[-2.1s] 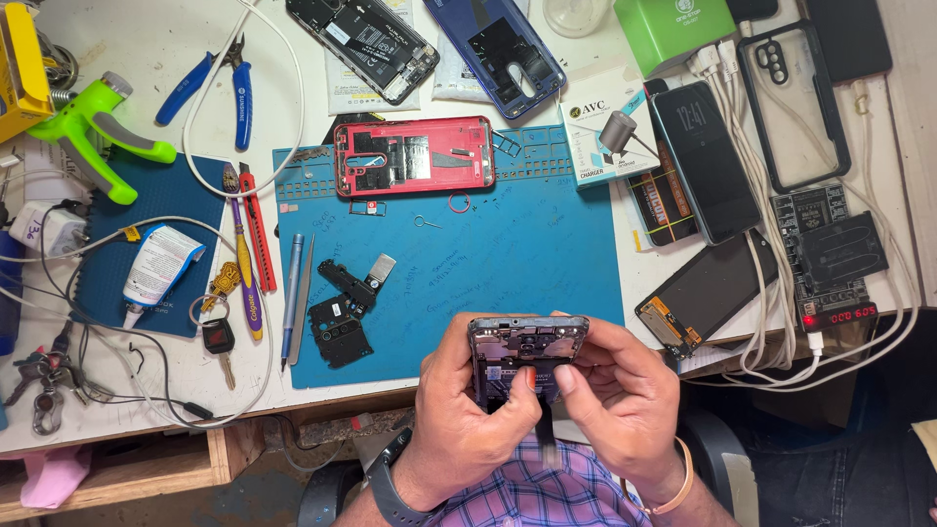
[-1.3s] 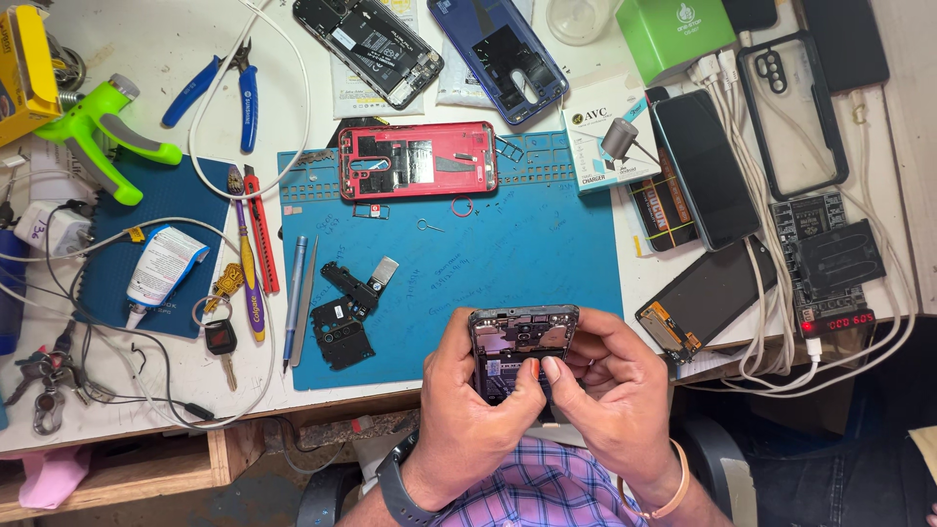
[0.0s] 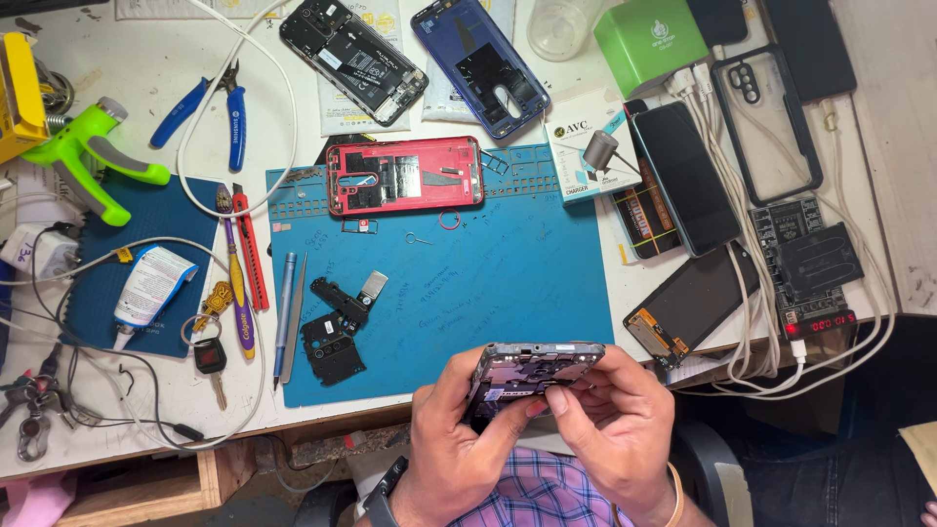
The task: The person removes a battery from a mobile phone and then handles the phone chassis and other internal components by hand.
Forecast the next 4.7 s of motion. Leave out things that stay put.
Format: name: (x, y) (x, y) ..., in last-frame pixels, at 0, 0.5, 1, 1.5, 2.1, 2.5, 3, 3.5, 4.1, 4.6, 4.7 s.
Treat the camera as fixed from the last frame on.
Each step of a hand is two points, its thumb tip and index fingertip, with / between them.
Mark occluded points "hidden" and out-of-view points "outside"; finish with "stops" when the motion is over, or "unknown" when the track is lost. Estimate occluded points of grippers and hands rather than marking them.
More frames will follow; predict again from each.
opened phone chassis with exposed motherboard: (527, 381) (541, 401) (528, 374) (518, 303) (506, 297) (516, 306) (521, 304) (521, 308) (529, 308) (524, 318) (524, 318)
black phone battery: (508, 398) (508, 397) (508, 397) (503, 329) (490, 322) (497, 328) hidden hidden (509, 329) stops
left hand: (531, 398)/(514, 356) (542, 412)/(524, 365) (533, 395)/(510, 346) (534, 357)/(515, 309) (515, 353)/(507, 289) (518, 362)/(517, 299) (519, 360)/(521, 296) (516, 367)/(522, 302) (526, 360)/(528, 300) (515, 387)/(486, 338) (511, 394)/(482, 356)
right hand: (557, 394)/(558, 357) (556, 414)/(564, 378) (555, 382)/(551, 356) (537, 308)/(542, 284) (538, 317)/(539, 287) (534, 333)/(521, 247) (532, 337)/(530, 248) (534, 341)/(527, 258) (590, 293)/(534, 246) stops

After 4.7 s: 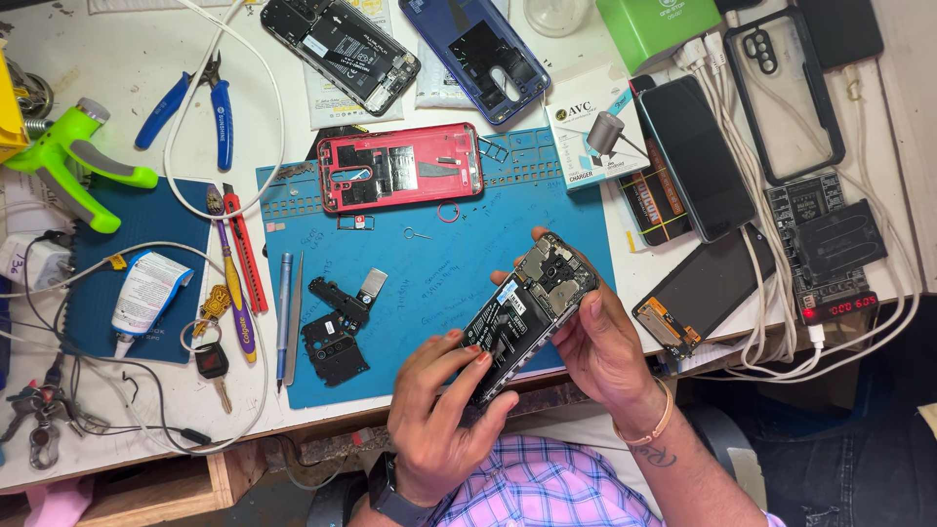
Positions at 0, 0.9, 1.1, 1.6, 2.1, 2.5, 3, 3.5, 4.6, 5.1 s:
opened phone chassis with exposed motherboard: (527, 315) (528, 311) (530, 313) (533, 309) (541, 303) (540, 295) (536, 293) (529, 305) (537, 286) (531, 294)
black phone battery: (511, 328) (509, 324) (510, 326) (514, 325) (526, 314) (527, 307) (525, 305) (522, 316) (523, 295) (517, 309)
left hand: (516, 393)/(484, 356) (521, 377)/(523, 314) (529, 372)/(535, 308) (526, 360)/(532, 301) (536, 356)/(542, 298) (547, 349)/(552, 298) (547, 352)/(550, 295) (541, 373)/(514, 320) (526, 349)/(547, 293) (517, 362)/(541, 300)
right hand: (597, 293)/(541, 234) (593, 312)/(543, 237) (592, 320)/(544, 240) (587, 314)/(546, 241) (627, 273)/(549, 232) (570, 268)/(549, 214) (562, 273)/(545, 217) (562, 268)/(543, 214) (565, 265)/(547, 214) (557, 278)/(540, 222)

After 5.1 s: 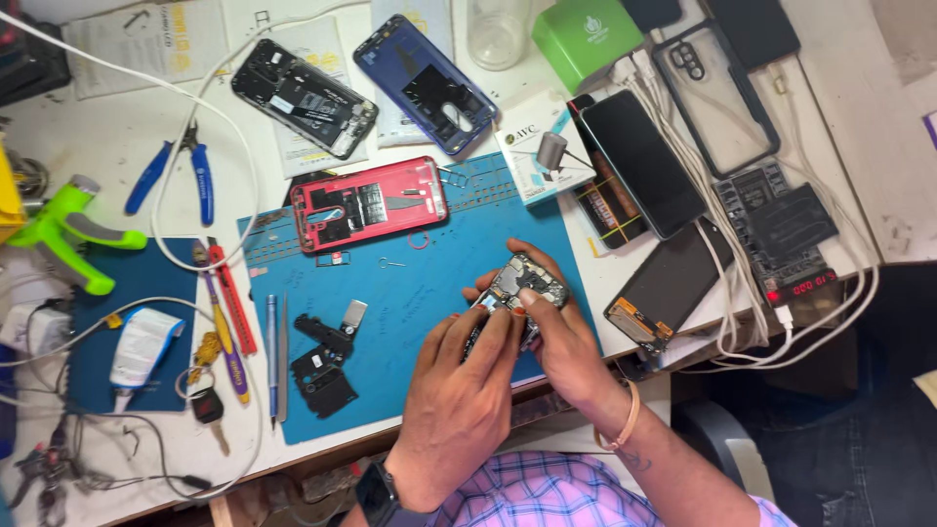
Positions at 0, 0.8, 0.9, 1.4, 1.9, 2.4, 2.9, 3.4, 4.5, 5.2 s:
opened phone chassis with exposed motherboard: (507, 307) (507, 337) (503, 336) (469, 325) (465, 322) (460, 322) (460, 322) (458, 329) (454, 318) (462, 323)
black phone battery: (493, 322) (497, 347) (493, 347) (455, 330) (449, 326) (444, 328) (444, 328) (446, 334) (439, 321) (464, 332)
left hand: (499, 373)/(513, 311) (471, 383)/(454, 330) (457, 376)/(449, 326) (411, 337)/(408, 300) (391, 332)/(377, 297) (401, 512)/(393, 495) (433, 430)/(403, 454) (407, 355)/(390, 335) (513, 439)/(501, 441) (466, 315)/(459, 310)
right hand: (528, 291)/(510, 241) (543, 288)/(517, 240) (539, 292)/(511, 241) (516, 320)/(521, 267) (511, 322)/(517, 260) (564, 308)/(565, 324) (564, 309)/(556, 323) (528, 314)/(520, 303) (505, 341)/(492, 336) (500, 331)/(499, 312)

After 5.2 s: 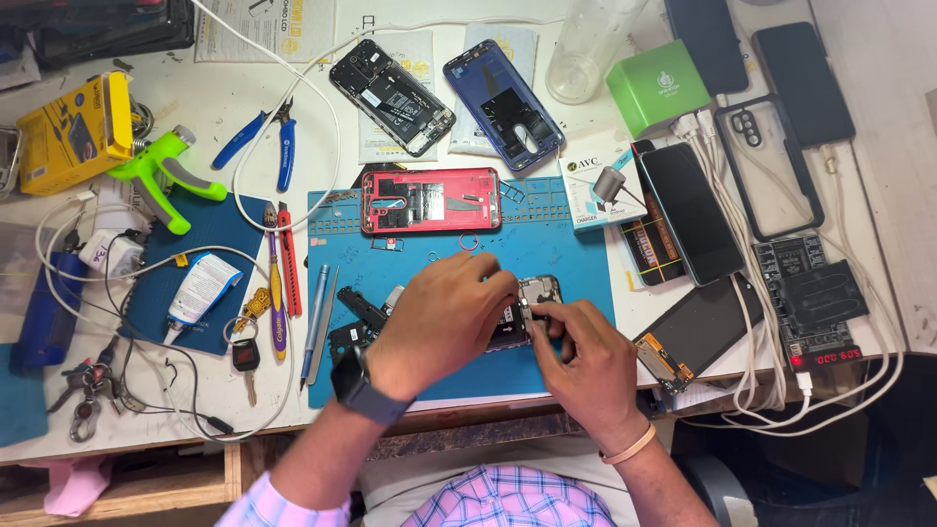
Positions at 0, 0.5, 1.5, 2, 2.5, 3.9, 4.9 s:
opened phone chassis with exposed motherboard: (501, 313) (497, 327) (490, 328) (490, 326) (497, 322) (479, 300) (488, 306)
black phone battery: (501, 322) (488, 337) (481, 339) (483, 342) (489, 331) (467, 296) (476, 303)
metal tweezers: (322, 329) (322, 329) (322, 329) hidden hidden (311, 307) (441, 363)
left hand: (509, 303)/(503, 297) (490, 306)/(486, 297) (505, 277)/(502, 283) (487, 318)/(493, 306) (485, 302)/(478, 292) (329, 336)/(313, 341) (474, 356)/(477, 341)
right hand: (534, 328)/(537, 309) (533, 312)/(538, 294) (528, 310)/(536, 297) (531, 312)/(534, 296) (481, 403)/(462, 380) (480, 340)/(501, 295) (515, 353)/(510, 289)

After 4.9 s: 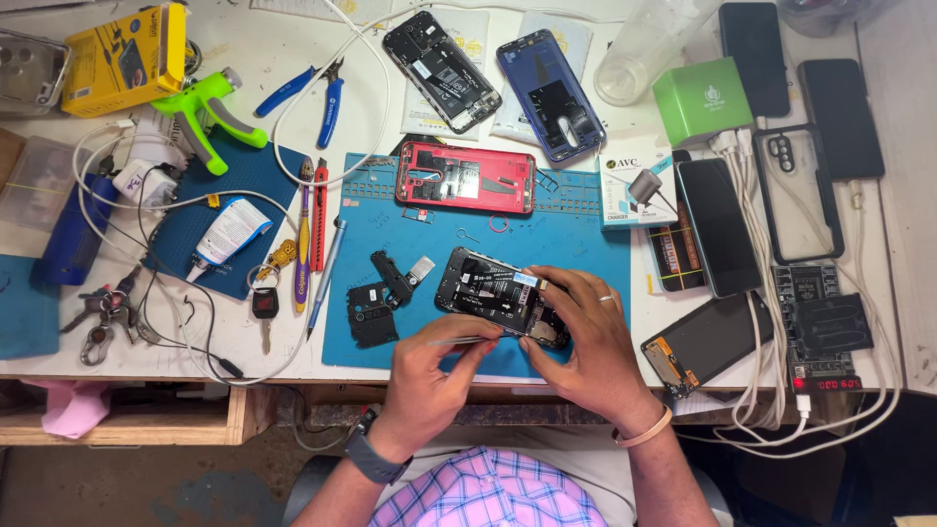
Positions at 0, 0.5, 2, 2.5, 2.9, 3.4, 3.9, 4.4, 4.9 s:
metal tweezers: (463, 341) (305, 271) (312, 327) stops
thin metal pry tool: (419, 271) (419, 271) (419, 271) (419, 271) (419, 271) (409, 273) (394, 308) (449, 333) (465, 315)
left hand: (486, 344)/(492, 329) (323, 303)/(316, 293) (238, 275)/(229, 278) (381, 188)/(382, 182) (365, 210)/(355, 211) (395, 314)/(377, 295) (371, 324)/(364, 316) (446, 341)/(449, 325) (447, 327)/(452, 311)
right hand: (526, 348)/(531, 283) (519, 336)/(526, 278) (513, 337)/(522, 281) (514, 340)/(521, 283) (515, 340)/(523, 285) (516, 342)/(522, 287) (517, 339)/(524, 283) (497, 326)/(487, 290) (475, 297)/(489, 287)

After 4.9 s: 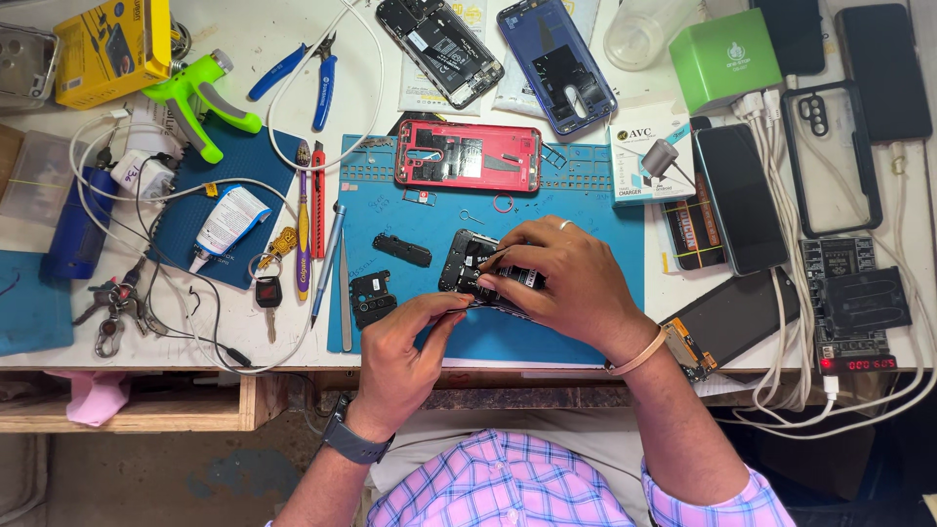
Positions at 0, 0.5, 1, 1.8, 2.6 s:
opened phone chassis with exposed motherboard: (504, 275) (506, 275) (510, 274) (510, 287) (523, 294)
black phone battery: (499, 272) (506, 272) (512, 283) (596, 303) (608, 346)
thin metal pry tool: (474, 303) (494, 306) (491, 307) hidden (354, 269)
left hand: (456, 316)/(461, 299) (481, 347)/(496, 318) (482, 332)/(481, 323) (390, 292)/(373, 244) (471, 318)/(484, 298)
right hand: (484, 284)/(499, 274) (487, 281)/(503, 269) (519, 329)/(505, 273) (621, 270)/(627, 226) (619, 337)/(613, 299)

